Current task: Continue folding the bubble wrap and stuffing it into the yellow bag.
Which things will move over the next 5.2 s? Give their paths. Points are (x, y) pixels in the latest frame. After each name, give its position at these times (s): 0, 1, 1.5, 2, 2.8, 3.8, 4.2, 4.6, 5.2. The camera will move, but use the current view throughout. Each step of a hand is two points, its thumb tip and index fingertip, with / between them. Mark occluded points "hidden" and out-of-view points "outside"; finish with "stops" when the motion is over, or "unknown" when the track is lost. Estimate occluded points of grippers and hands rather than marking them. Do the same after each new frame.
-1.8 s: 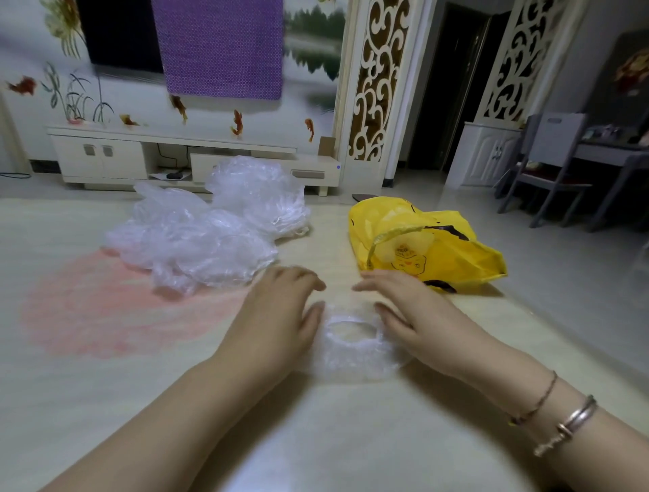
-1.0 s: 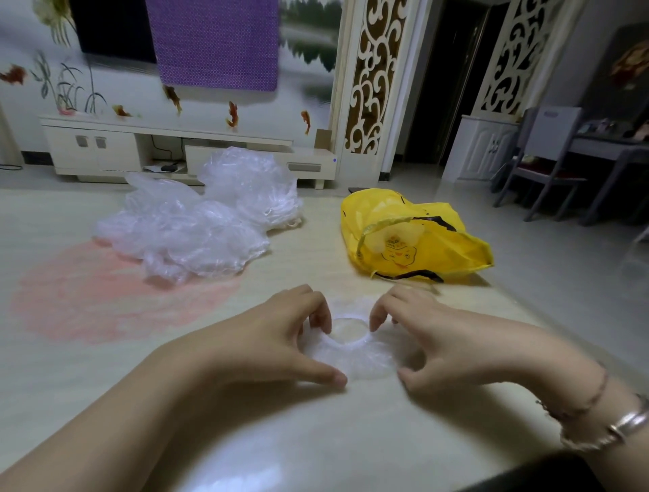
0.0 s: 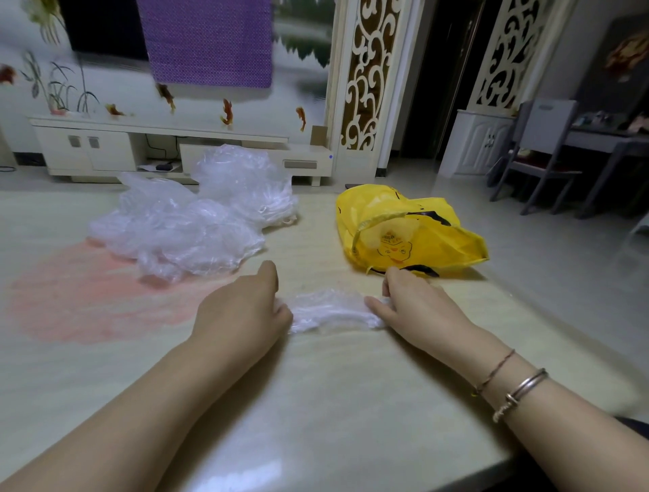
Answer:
clear elastic plastic cover: (331, 310) (304, 313) (313, 322) (313, 298) (323, 297) (376, 253) hidden hidden hidden
left hand: (283, 292)/(275, 281) (304, 287)/(313, 279) (298, 277)/(306, 280) (308, 301)/(290, 267) (329, 319)/(319, 297) (322, 260)/(319, 263) (353, 267)/(355, 273) (325, 264)/(337, 265) (201, 235)/(201, 233)
right hand: (365, 289)/(385, 287) (325, 333)/(313, 306) (329, 334)/(329, 335) (323, 292)/(345, 298) (333, 304)/(330, 305) (402, 264)/(386, 265) (377, 244)/(357, 229) (392, 253)/(372, 230) (288, 254)/(267, 263)

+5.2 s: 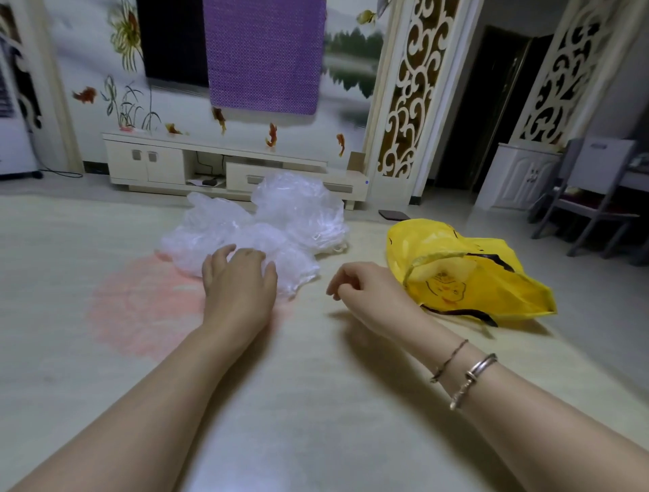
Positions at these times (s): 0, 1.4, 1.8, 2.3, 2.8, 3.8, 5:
clear elastic plastic cover: hidden (429, 318) (415, 348) (394, 323) (409, 367) (406, 380) (392, 344)
left hand: (264, 260)/(262, 257) (386, 321)/(371, 330) (379, 301)/(380, 306) (325, 280)/(346, 307) (385, 323)/(385, 309) (396, 415)/(389, 359) (342, 315)/(336, 308)
right hand: (348, 288)/(327, 295) (452, 272)/(451, 278) (414, 286)/(420, 305) (430, 291)/(426, 305) (440, 310)/(430, 301) (459, 396)/(427, 369) (434, 332)/(448, 336)

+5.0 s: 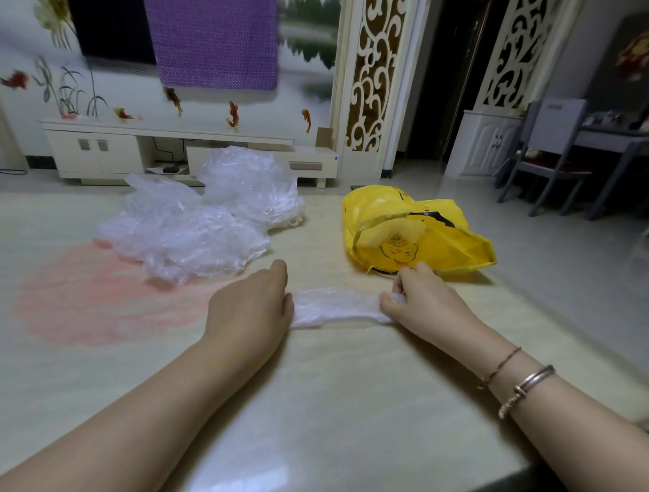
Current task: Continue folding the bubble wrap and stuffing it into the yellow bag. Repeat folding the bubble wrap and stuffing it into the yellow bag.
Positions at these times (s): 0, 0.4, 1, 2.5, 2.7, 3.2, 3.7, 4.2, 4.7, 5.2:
clear elastic plastic cover: (340, 306) (354, 296) (315, 297) (323, 298) (322, 290) (319, 302) (323, 306) (397, 242) hidden hidden
left hand: (287, 283)/(281, 276) (351, 259)/(344, 256) (300, 293)/(289, 266) (317, 295)/(300, 268) (330, 300)/(303, 256) (310, 294)/(310, 304) (301, 280)/(302, 285) (356, 255)/(359, 262) (366, 243)/(375, 244) (316, 257)/(331, 250)
right hand: (382, 291)/(395, 293) (368, 268)/(391, 266) (342, 331)/(331, 282) (330, 327)/(321, 300) (342, 313)/(329, 305) (325, 293)/(333, 293) (337, 296)/(330, 290) (413, 247)/(392, 239) (378, 245)/(379, 249) (384, 268)/(374, 250)

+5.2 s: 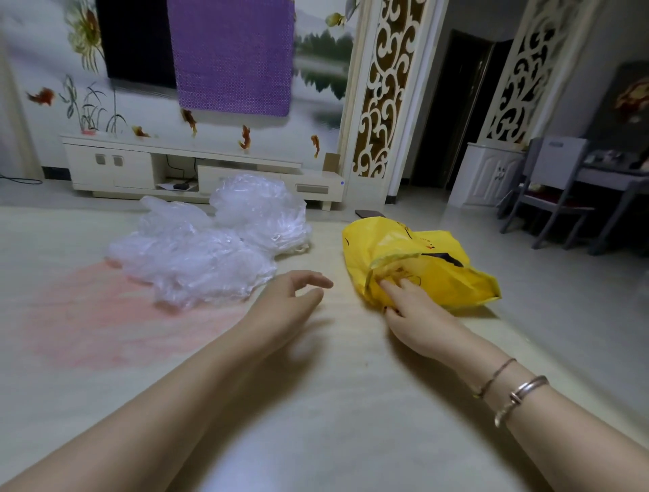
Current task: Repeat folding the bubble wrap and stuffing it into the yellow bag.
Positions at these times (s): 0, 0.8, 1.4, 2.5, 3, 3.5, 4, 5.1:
clear elastic plastic cover: hidden (265, 268) (358, 306) (365, 346) (343, 320) (337, 353) (338, 360) (331, 337)
left hand: (321, 290)/(336, 284) (247, 261)/(267, 252) (344, 308)/(329, 299) (341, 297)/(341, 314) (279, 277)/(300, 294) (318, 314)/(318, 296) (329, 388)/(320, 308) (290, 310)/(281, 310)
right hand: (388, 303)/(379, 283) (323, 299)/(301, 303) (347, 315)/(333, 306) (366, 287)/(370, 294) (377, 298)/(375, 310) (372, 323)/(361, 310) (378, 368)/(361, 320) (371, 317)/(383, 318)

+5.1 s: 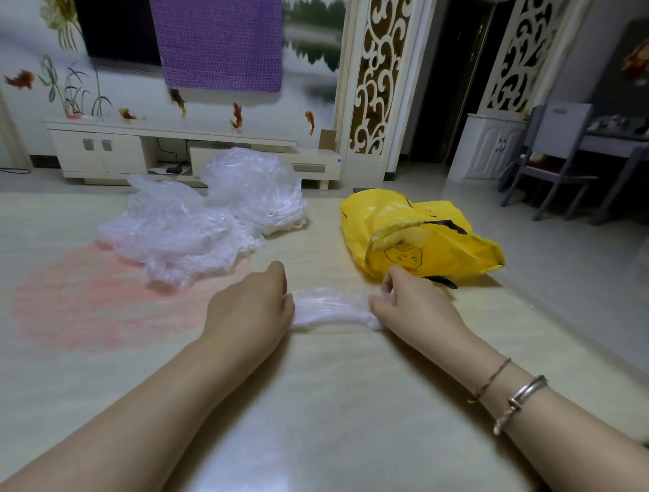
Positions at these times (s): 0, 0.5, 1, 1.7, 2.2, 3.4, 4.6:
clear elastic plastic cover: (333, 308) (342, 302) (335, 310) (323, 321) (323, 299) (324, 307) hidden
left hand: (290, 283)/(281, 283) (315, 255)/(308, 254) (327, 289)/(330, 259) (300, 285)/(316, 270) (315, 304)/(302, 282) (313, 309)/(315, 317) (381, 254)/(381, 248)
right hand: (373, 287)/(385, 288) (371, 279)/(384, 287) (384, 253)/(386, 246) (346, 338)/(329, 334) (340, 297)/(356, 294) (332, 301)/(342, 302) (404, 254)/(386, 234)

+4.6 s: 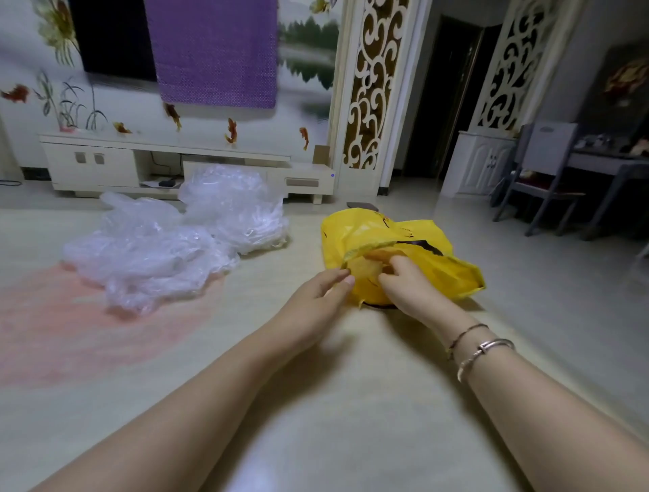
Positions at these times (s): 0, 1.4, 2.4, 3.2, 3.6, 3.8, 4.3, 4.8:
clear elastic plastic cover: hidden hidden (299, 294) (297, 305) (327, 288) (339, 305) (294, 318) (307, 318)
left hand: (354, 277)/(356, 269) (183, 263)/(181, 278) (272, 311)/(279, 309) (296, 296)/(297, 290) (268, 285)/(263, 284) (285, 286)/(278, 288) (267, 275)/(264, 274) (254, 269)/(241, 286)
right hand: (381, 274)/(364, 253) (284, 291)/(267, 301) (316, 291)/(316, 290) (289, 288)/(282, 294) (384, 259)/(375, 268) (373, 251)/(371, 265) (327, 270)/(315, 300) (348, 282)/(354, 286)

